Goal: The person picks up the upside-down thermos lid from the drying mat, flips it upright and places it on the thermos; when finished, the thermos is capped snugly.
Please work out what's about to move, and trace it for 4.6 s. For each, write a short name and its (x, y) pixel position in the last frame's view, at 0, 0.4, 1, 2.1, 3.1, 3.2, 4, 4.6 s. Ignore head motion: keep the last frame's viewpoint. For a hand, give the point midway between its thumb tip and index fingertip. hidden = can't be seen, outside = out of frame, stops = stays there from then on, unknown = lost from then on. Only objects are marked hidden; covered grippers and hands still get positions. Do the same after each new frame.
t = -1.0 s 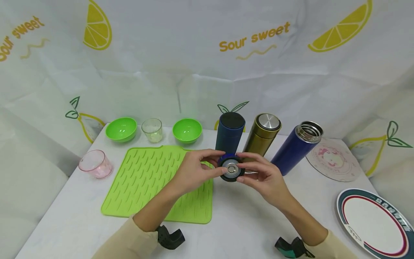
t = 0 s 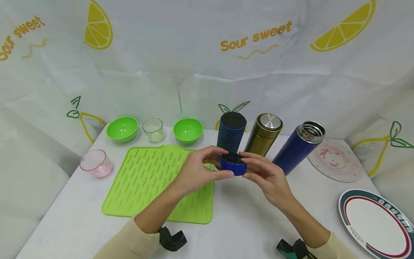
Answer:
blue thermos lid with black top: (233, 164) (234, 165) (227, 171) (226, 175) (240, 168) (246, 167) (265, 161) (263, 165)
glossy blue thermos body: (298, 147) (298, 147) (298, 147) (296, 148) (290, 170) (287, 172) (284, 180) (284, 180)
left hand: (235, 164) (236, 170) (234, 178) (234, 181) (245, 175) (251, 174) (273, 168) (274, 168)
right hand: (248, 168) (248, 171) (277, 167) (303, 149) (297, 172) (295, 174) (287, 176) (287, 177)

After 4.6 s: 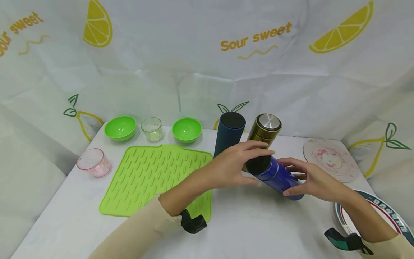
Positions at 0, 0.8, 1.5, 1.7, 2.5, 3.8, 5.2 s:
blue thermos lid with black top: (262, 165) (264, 166) (261, 171) (261, 168) (260, 172) (259, 172) (314, 127)
glossy blue thermos body: (282, 180) (283, 180) (280, 181) (281, 181) (280, 182) (280, 182) (295, 148)
left hand: (272, 167) (275, 169) (274, 173) (272, 171) (272, 175) (274, 180) (214, 187)
right hand: (285, 177) (286, 178) (283, 179) (282, 180) (282, 180) (281, 182) (305, 145)

